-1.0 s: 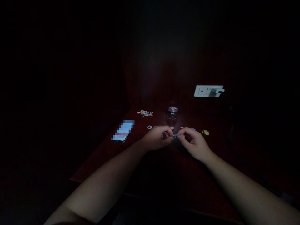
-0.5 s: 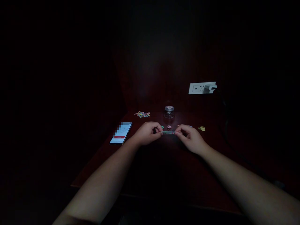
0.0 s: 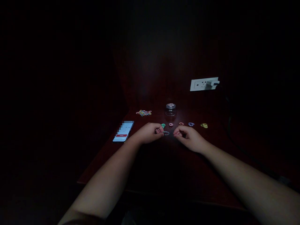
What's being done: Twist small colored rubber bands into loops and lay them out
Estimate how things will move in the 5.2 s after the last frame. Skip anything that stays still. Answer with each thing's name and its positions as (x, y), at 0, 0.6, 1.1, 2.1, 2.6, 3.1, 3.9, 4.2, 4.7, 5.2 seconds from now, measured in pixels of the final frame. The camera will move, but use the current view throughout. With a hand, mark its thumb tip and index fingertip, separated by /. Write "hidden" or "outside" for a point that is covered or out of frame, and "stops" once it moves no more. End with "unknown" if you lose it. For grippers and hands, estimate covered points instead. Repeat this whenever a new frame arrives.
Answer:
teal rubber band: (166, 133) (166, 136) (173, 142) (173, 138) stops
left hand: (164, 135)/(163, 135) (163, 137)/(162, 137) (171, 146)/(171, 144) (170, 141)/(170, 140) (170, 144)/(169, 140) (170, 142)/(169, 140) (169, 140)/(168, 139) (169, 139)/(168, 139) (170, 137)/(169, 139) (169, 140)/(169, 138)
right hand: (174, 136)/(174, 137) (172, 140)/(172, 140) (172, 140)/(173, 144) (172, 138)/(174, 141) (172, 137)/(176, 142) (172, 138)/(174, 141) stops

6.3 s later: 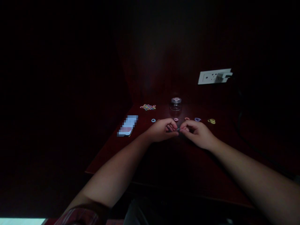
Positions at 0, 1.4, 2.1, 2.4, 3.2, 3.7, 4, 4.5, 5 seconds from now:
teal rubber band: (179, 129) (158, 129) (158, 129) hidden hidden (179, 133) (183, 130) (181, 130) (179, 128)
left hand: (179, 135)/(176, 130) (155, 125)/(153, 127) (155, 123)/(158, 122) (165, 125)/(168, 121) (158, 133)/(160, 130) (180, 134)/(175, 129) (183, 133)/(176, 129) (179, 131)/(179, 130) (178, 130)/(177, 129)
right hand: (180, 130)/(181, 132) (181, 130)/(181, 133) (179, 133)/(180, 136) (178, 135)/(181, 138) (178, 135)/(181, 139) (177, 134)/(177, 134) (180, 131)/(181, 134) (180, 131)/(183, 136) (181, 129)/(185, 135)

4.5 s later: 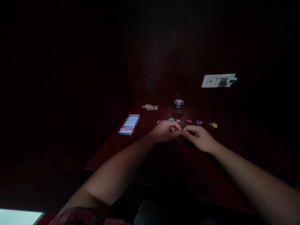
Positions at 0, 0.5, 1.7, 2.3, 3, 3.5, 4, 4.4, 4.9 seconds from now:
left hand: (182, 133)/(181, 132) (180, 132)/(179, 131) (181, 129)/(181, 127) (180, 130)/(181, 130) (179, 126)/(177, 133) (179, 124)/(175, 135) (180, 128)/(180, 135) (181, 130)/(181, 135) (181, 132)/(183, 128)
right hand: (182, 133)/(185, 138) (183, 131)/(187, 137) (184, 129)/(183, 129) (184, 130)/(185, 131) (185, 128)/(187, 133) (185, 129)/(187, 133) (184, 130)/(182, 126) (184, 130)/(183, 131) (185, 128)/(184, 130)

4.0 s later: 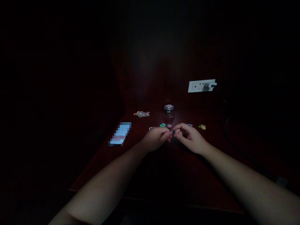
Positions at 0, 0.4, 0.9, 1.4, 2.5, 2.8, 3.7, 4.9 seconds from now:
left hand: (171, 133)/(171, 140) (172, 135)/(173, 140) (172, 137)/(173, 133) (172, 136)/(172, 134) (171, 138)/(170, 138) (170, 135)/(172, 137) (172, 137)/(169, 138) (172, 136)/(170, 132)
right hand: (175, 135)/(173, 131) (175, 135)/(173, 136) (175, 133)/(175, 135) (174, 136)/(175, 136) (175, 134)/(176, 137) (175, 134)/(176, 137) (176, 131)/(177, 133) (174, 135)/(172, 132)

